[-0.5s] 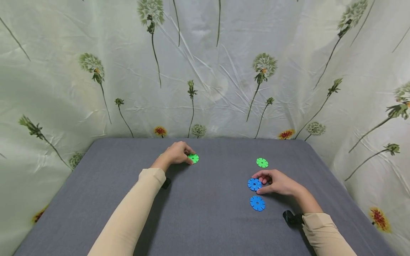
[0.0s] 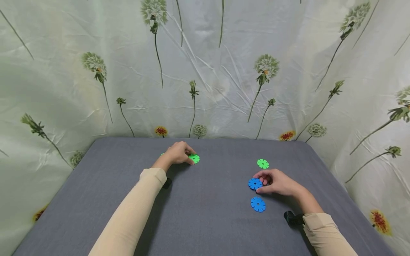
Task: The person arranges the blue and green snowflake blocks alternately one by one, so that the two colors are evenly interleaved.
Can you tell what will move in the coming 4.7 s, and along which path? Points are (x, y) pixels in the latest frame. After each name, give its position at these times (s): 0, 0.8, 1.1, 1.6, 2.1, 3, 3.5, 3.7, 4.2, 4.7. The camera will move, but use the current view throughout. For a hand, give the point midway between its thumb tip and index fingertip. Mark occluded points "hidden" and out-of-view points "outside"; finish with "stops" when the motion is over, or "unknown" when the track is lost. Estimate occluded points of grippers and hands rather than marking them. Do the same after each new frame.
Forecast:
blue snowflake block: (255, 184) (239, 167) (231, 162) (221, 159) (213, 159) (208, 160) stops
right hand: (254, 186) (237, 169) (230, 165) (219, 161) (211, 161) (206, 161) stops

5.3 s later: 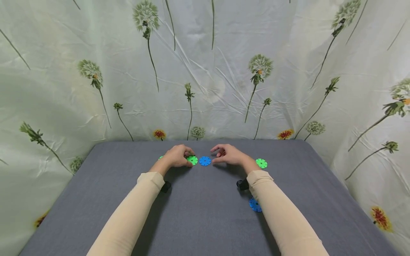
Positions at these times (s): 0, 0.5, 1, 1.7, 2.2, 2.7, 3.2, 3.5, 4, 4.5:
green snowflake block: (261, 164) (261, 164) (261, 164) (261, 164) (261, 163) (261, 163) (261, 162) (261, 163) (261, 163) (252, 160)
left hand: (192, 161) (197, 160) (204, 161) stops
right hand: (210, 157) (236, 152) (253, 158) (259, 163) (261, 164) (261, 165) (260, 164) (260, 164) (259, 165) (250, 163)

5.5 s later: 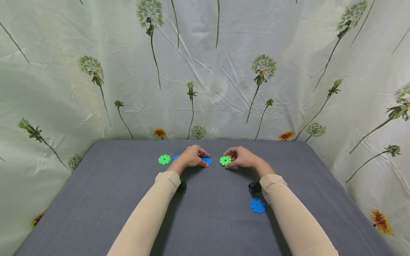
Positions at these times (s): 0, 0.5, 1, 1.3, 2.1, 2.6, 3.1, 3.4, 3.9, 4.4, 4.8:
right hand: (222, 162) (218, 163) (217, 164) (217, 164) (217, 163) (217, 164) (225, 165) (235, 171) (246, 188) (253, 203) (254, 206)

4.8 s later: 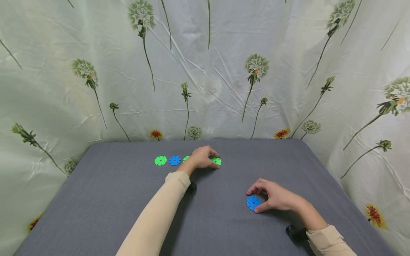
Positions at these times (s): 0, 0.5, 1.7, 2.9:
blue snowflake block: (254, 203) (253, 203) (253, 199) (239, 167)
right hand: (250, 205) (249, 205) (248, 203) (236, 170)

